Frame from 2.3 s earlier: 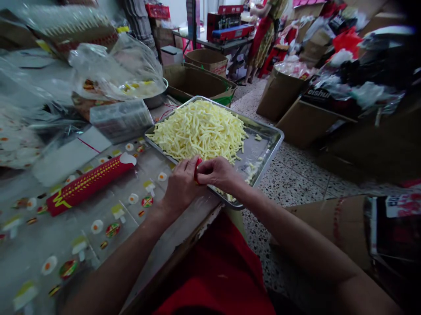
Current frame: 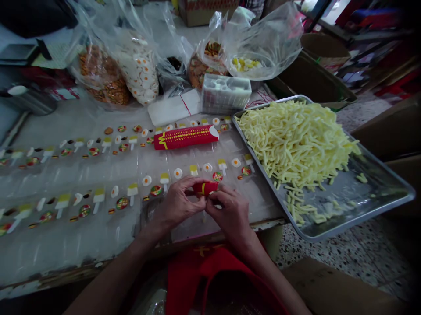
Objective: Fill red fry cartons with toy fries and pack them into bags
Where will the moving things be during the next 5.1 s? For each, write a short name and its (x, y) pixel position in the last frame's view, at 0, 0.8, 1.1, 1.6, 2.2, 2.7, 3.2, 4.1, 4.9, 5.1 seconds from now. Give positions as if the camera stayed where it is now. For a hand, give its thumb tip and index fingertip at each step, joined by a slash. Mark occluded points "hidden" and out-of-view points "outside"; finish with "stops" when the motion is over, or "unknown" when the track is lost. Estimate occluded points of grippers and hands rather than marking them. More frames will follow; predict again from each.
red fry carton: (209, 187) (257, 183) (257, 193) (253, 193) (283, 198) stops
red fry carton: (199, 187) (212, 187) (242, 175) (239, 172) (253, 199) (265, 197) (267, 194) (266, 192) (323, 177) (320, 171)
left hand: (203, 198)/(210, 182) (212, 179)/(215, 173) (244, 167)/(244, 170) (242, 165)/(241, 166) (260, 222)/(257, 182) (261, 205)/(272, 179) (263, 203)/(272, 177) (268, 204)/(273, 176) (323, 188)/(330, 170) (322, 185)/(331, 160)
right hand: (211, 197)/(209, 204) (270, 192)/(272, 197) (264, 193)/(259, 194) (259, 191)/(256, 193) (257, 201)/(260, 208) (336, 213)/(324, 206) (332, 208)/(326, 206) (311, 202)/(307, 199) unknown

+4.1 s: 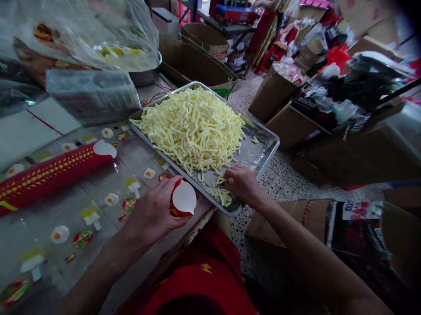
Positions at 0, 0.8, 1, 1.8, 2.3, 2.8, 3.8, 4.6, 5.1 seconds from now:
red fry carton: (182, 199) (220, 160) (216, 157) (190, 164) (205, 173) (202, 173) (208, 175) (190, 176) (196, 173)
left hand: (188, 212)/(184, 178) (225, 170)/(224, 152) (223, 168)/(220, 143) (201, 176)/(189, 148) (211, 187)/(207, 156) (209, 186)/(203, 158) (213, 184)/(209, 168) (203, 185)/(188, 160) (209, 182)/(197, 156)

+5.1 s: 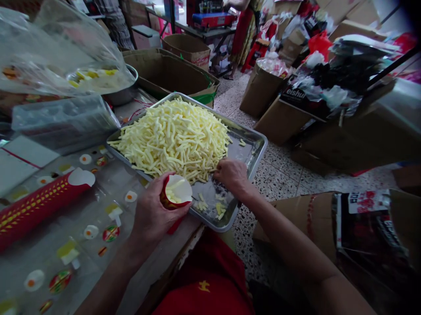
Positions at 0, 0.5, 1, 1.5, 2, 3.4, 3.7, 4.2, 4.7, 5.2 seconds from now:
red fry carton: (176, 192) (200, 197) (158, 223) (123, 251) (124, 269) (130, 256) stops
red fry carton: hidden hidden hidden hidden hidden (72, 188) (18, 202) (105, 196) (142, 202) (189, 192)
red fry carton: hidden hidden hidden hidden hidden (99, 173) (98, 174) (108, 179) (116, 184) (116, 184)
left hand: (190, 201)/(175, 174) (207, 206)/(198, 184) (182, 217)/(162, 200) (108, 266)/(76, 227) (140, 286)/(108, 249) (94, 196)/(78, 167) (75, 195)/outside (128, 203)/(97, 167) (157, 211)/(142, 173) (197, 202)/(188, 169)
right hand: (217, 173)/(218, 171) (212, 195)/(210, 196) (163, 226)/(163, 234) (134, 242)/(134, 239) (130, 254)/(130, 253) (80, 181)/(87, 186) (95, 180)/(103, 181) (191, 185)/(180, 183) (227, 171)/(222, 166) (227, 173)/(224, 167)

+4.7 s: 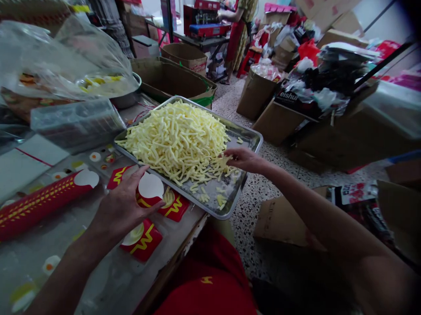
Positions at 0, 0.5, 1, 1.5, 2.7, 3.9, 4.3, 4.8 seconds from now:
red fry carton: (150, 191) (191, 183) (211, 177) (213, 175) (207, 164) (185, 175) (184, 173) (190, 173)
left hand: (163, 199)/(149, 165) (199, 192)/(191, 162) (218, 190)/(211, 164) (218, 185)/(212, 156) (215, 172)/(203, 143) (198, 184)/(184, 155) (195, 183)/(183, 152) (201, 184)/(190, 151)
right hand: (226, 164)/(221, 161) (226, 164)/(223, 160) (224, 178)/(212, 166) (216, 170)/(210, 169) (212, 160)/(211, 164) (226, 177)/(220, 179) (224, 181)/(218, 179) (224, 175)/(225, 179)

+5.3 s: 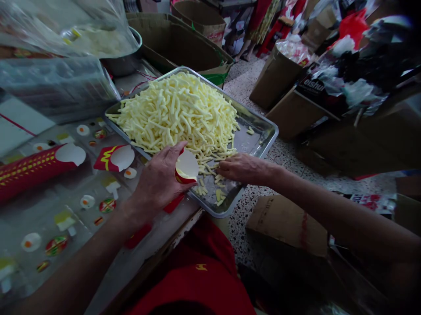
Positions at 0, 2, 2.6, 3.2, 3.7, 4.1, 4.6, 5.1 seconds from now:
red fry carton: (186, 168) (207, 163) (191, 146) (175, 158) (198, 168) (169, 176) (76, 254) (78, 260)
left hand: (196, 180)/(189, 143) (209, 164)/(206, 144) (202, 157)/(190, 125) (190, 172)/(175, 137) (204, 180)/(196, 148) (171, 183)/(159, 160) (69, 302)/outside outside/(23, 267)
right hand: (226, 170)/(222, 177) (213, 163)/(213, 169) (201, 150)/(196, 152) (227, 175)/(222, 165) (217, 168)/(215, 166) (163, 193)/(160, 201) (63, 271)/(50, 273) (55, 253)/(41, 256)

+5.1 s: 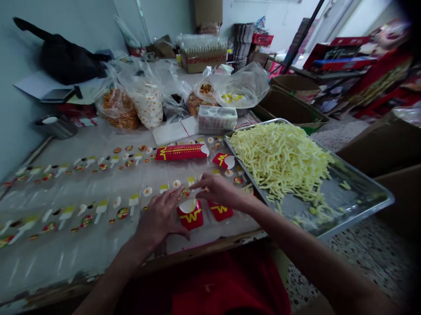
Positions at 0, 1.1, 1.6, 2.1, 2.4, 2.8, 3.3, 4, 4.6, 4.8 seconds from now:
red fry carton: (224, 161) (264, 187) (268, 190) (266, 190) (273, 193) (286, 198) (300, 179) (280, 169) (272, 176) (278, 179)
left hand: (189, 233)/(183, 190) (275, 193)/(284, 166) (283, 198)/(293, 171) (283, 199)/(290, 171) (290, 202)/(297, 173) (296, 204)/(301, 177) (310, 185)/(318, 162) (296, 181)/(298, 153) (288, 187)/(291, 158) (291, 189)/(294, 160)
right hand: (203, 190)/(197, 188) (325, 194)/(327, 192) (339, 199)/(333, 190) (320, 201)/(311, 191) (315, 199)/(314, 198) (350, 201)/(346, 201) (325, 179)/(319, 182) (301, 194)/(308, 195) (301, 196)/(303, 198) (321, 196)/(322, 198)

